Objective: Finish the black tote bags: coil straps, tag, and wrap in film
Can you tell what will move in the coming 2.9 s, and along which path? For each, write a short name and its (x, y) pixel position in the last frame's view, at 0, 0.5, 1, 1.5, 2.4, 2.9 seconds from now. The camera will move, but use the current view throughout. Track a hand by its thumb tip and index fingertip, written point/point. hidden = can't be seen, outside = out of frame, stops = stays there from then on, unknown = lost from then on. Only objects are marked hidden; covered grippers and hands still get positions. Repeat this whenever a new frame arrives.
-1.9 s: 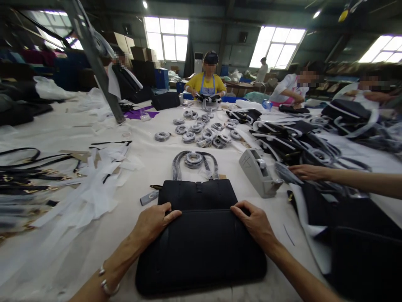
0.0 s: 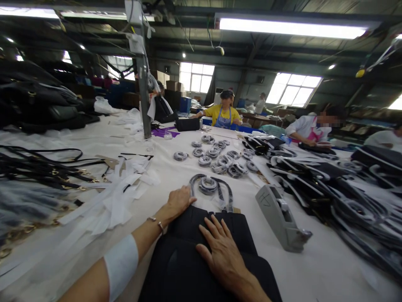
left hand: (195, 195)/(191, 191) (215, 177)/(213, 175) (210, 175)/(208, 171) (184, 205)/(183, 202) (196, 242)/(199, 233) (235, 230)/(240, 227)
right hand: (198, 244)/(199, 226) (197, 249)/(198, 225) (199, 238)/(200, 220) (200, 240)/(201, 222) (224, 250)/(221, 235) (226, 250)/(222, 234)

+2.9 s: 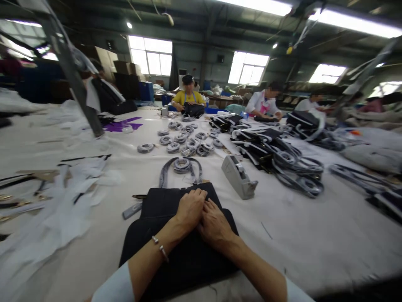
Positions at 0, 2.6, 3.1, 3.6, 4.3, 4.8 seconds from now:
white foam wrapping strips: hidden (225, 149) (255, 152) (275, 133) (230, 186) (238, 193)
right hand: (197, 220)/(193, 209) (229, 155)/(231, 155) (254, 158)/(255, 162) (274, 133)/(267, 137) (238, 181)/(236, 185) unknown

